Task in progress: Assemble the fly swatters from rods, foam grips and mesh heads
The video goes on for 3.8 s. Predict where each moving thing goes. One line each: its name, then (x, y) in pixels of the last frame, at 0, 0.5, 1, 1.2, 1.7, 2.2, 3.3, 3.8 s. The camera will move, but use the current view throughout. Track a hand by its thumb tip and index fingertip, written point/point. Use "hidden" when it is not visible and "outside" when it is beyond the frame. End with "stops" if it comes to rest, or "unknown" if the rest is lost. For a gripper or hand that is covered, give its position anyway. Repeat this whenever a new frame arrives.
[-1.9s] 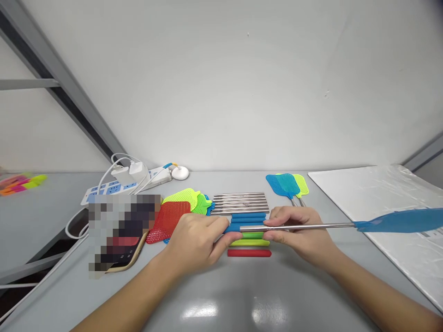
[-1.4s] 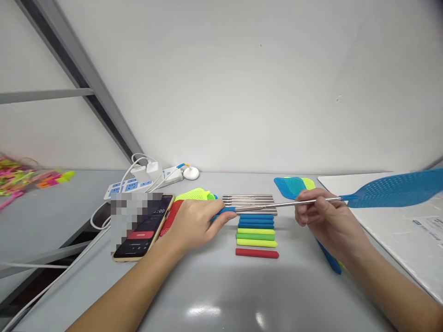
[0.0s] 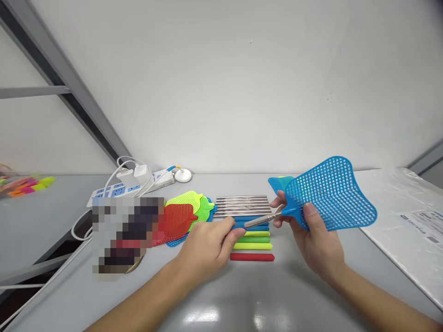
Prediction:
blue fly swatter: (294, 207) (305, 204) (315, 186) (327, 197) (344, 210) (346, 210) (327, 205) (327, 205)
left hand: (238, 229)/(225, 244) (245, 235)/(238, 250) (260, 260)/(267, 256) (246, 237)/(248, 245) (246, 236)/(242, 248) (247, 242)/(244, 252) stops
right hand: (306, 203)/(284, 197) (291, 215)/(272, 197) (290, 201)/(295, 224) (312, 202)/(331, 222) (324, 212)/(339, 229) (324, 215)/(335, 229) (299, 210)/(309, 216) (298, 207)/(307, 213)

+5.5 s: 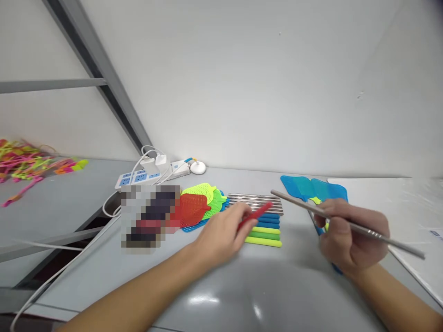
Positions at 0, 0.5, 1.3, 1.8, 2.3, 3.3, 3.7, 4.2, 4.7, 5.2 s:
red foam grip: (255, 215) (236, 211) (244, 217) (252, 221) (238, 228) (301, 257) (300, 252) (299, 247) (298, 241) (290, 237)
telescopic metal rod: hidden hidden (316, 216) (293, 218) (285, 222) (288, 201) (263, 237) (259, 231) (280, 214) (272, 218)
red mesh swatter head: (190, 209) (190, 209) (190, 209) (190, 209) (190, 209) (193, 213) (192, 214) (199, 226) (242, 249) (231, 203)
left hand: (254, 224)/(252, 218) (243, 211)/(245, 211) (240, 214)/(244, 216) (256, 229)/(257, 208) (203, 204)/(238, 203) (212, 205)/(213, 199) (202, 224)/(202, 199) (215, 220)/(207, 208) (245, 219)/(257, 221) (251, 213)/(262, 227)

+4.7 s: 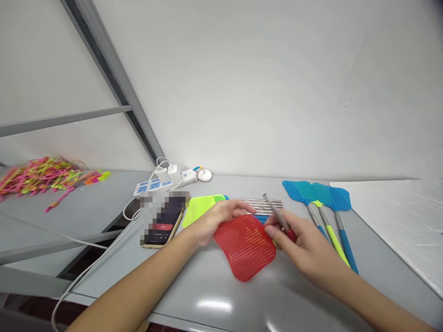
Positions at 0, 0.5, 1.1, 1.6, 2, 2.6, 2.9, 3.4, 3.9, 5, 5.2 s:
red foam grip: (291, 235) (284, 232) (293, 243) (303, 255) (312, 267) (286, 223) (279, 211) hidden hidden (319, 232) (323, 228)
telescopic metal rod: (275, 212) (269, 216) (259, 215) (262, 226) (261, 223) (264, 217) (256, 206) (263, 221) (260, 220) (235, 233) (232, 226)
red mesh swatter head: (244, 246) (234, 204) (218, 197) (224, 200) (223, 190) (224, 197) (212, 195) (219, 199) (218, 203) (162, 235) (157, 225)
left hand: (243, 215)/(255, 219) (250, 212)/(260, 224) (233, 203)/(240, 221) (244, 211)/(242, 240) (239, 206)/(237, 232) (236, 204)/(246, 217) (227, 201)/(234, 208) (234, 208)/(248, 214) (248, 215)/(247, 233) (258, 222)/(248, 242) (247, 212)/(238, 234)
right hand: (266, 232)/(272, 242) (266, 221)/(264, 223) (271, 226)/(259, 215) (268, 226)/(263, 245) (264, 222)/(261, 244) (270, 221)/(271, 218) (278, 212)/(284, 220) (274, 225)/(279, 247) (265, 225)/(277, 238) (257, 239)/(267, 238) (264, 230)/(275, 235)

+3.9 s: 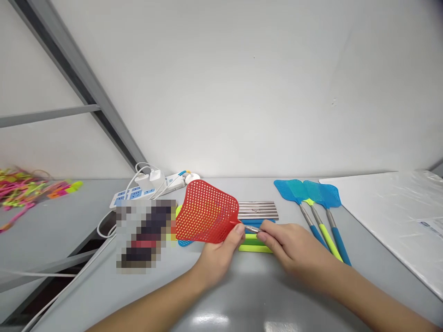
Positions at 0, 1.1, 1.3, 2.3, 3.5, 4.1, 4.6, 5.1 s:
red foam grip: hidden (316, 238) (320, 234) (319, 228) (350, 212) (353, 207) (346, 202) (340, 198)
telescopic metal rod: (253, 229) (226, 247) (224, 239) (194, 241) (198, 208) (187, 205) (169, 192) (170, 195)
red mesh swatter head: (206, 213) (139, 260) (131, 249) (46, 262) (49, 203) (50, 206) (44, 202) (39, 198)
left hand: (240, 225)/(240, 244) (252, 233)/(242, 256) (240, 222)/(230, 248) (244, 225)/(234, 254) (217, 196)/(213, 221) (215, 193)/(203, 219) (193, 182)/(188, 205) (199, 184)/(193, 207)
right hand: (259, 234)/(273, 247) (252, 251)/(262, 248) (258, 240)/(271, 243) (255, 239)/(263, 236) (275, 216)/(280, 214) (277, 208)/(288, 214) (286, 205)/(291, 206) (289, 199)/(297, 204)

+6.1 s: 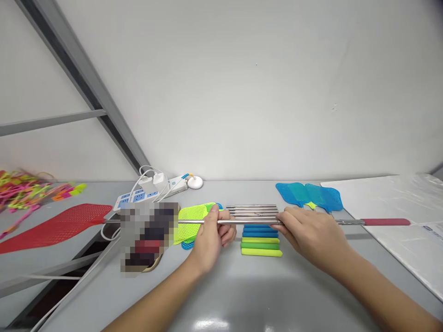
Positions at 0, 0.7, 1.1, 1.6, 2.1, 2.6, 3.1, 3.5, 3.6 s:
red foam grip: (386, 221) (407, 187) (389, 230) (364, 236) (304, 203) (319, 200) (259, 258) (274, 259) (291, 257)
telescopic metal rod: (235, 221) (274, 200) (273, 227) (264, 225) (238, 203) (246, 203) (241, 250) (249, 225) (268, 214)
red mesh swatter head: (59, 226) (135, 217) (159, 230) (167, 219) (136, 208) (144, 212) (187, 225) (219, 184) (242, 169)
left hand: (219, 204)/(221, 234) (157, 192)/(176, 196) (190, 208)/(205, 209) (194, 201)/(211, 205) (160, 191)/(178, 186) (174, 197)/(179, 185) (219, 218)/(235, 199) (239, 226)/(259, 214) (249, 233)/(262, 220)
right hand: (277, 223)/(285, 226) (308, 199)/(325, 202) (269, 232)/(294, 238) (269, 229)/(282, 234) (299, 206)/(304, 208) (310, 207)/(322, 211) (245, 259)/(261, 274) (261, 231)/(261, 259) (274, 220)/(270, 240)

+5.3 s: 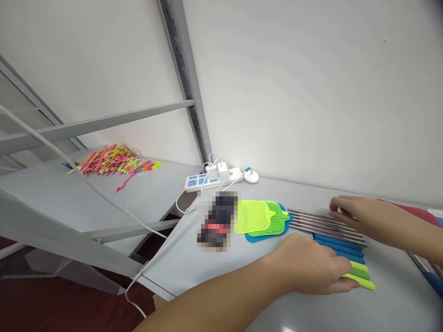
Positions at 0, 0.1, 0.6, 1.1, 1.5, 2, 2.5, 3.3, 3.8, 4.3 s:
telescopic metal rod: hidden hidden (351, 194) outside outside outside outside (397, 244) (367, 260) (382, 262)
lime yellow foam grip: (359, 281) (359, 281) (359, 281) (354, 273) (351, 280) (377, 272) (350, 253) (334, 236) (333, 251) (359, 261)
left hand: (365, 292)/(335, 273) (361, 291)/(334, 274) (350, 288)/(326, 269) (344, 281)/(325, 271) (344, 289)/(328, 280) (368, 261)/(368, 258) (357, 262)/(362, 257) (344, 247)/(343, 240) (335, 247)/(349, 235) (367, 272)/(363, 264)
right hand: (328, 210)/(334, 216) (321, 210)/(324, 214) (352, 201)/(354, 198) outside (440, 286)/outside (428, 286)/(438, 295) outside (402, 252)/(402, 245) (380, 268)/(369, 263) (389, 267)/(373, 258)

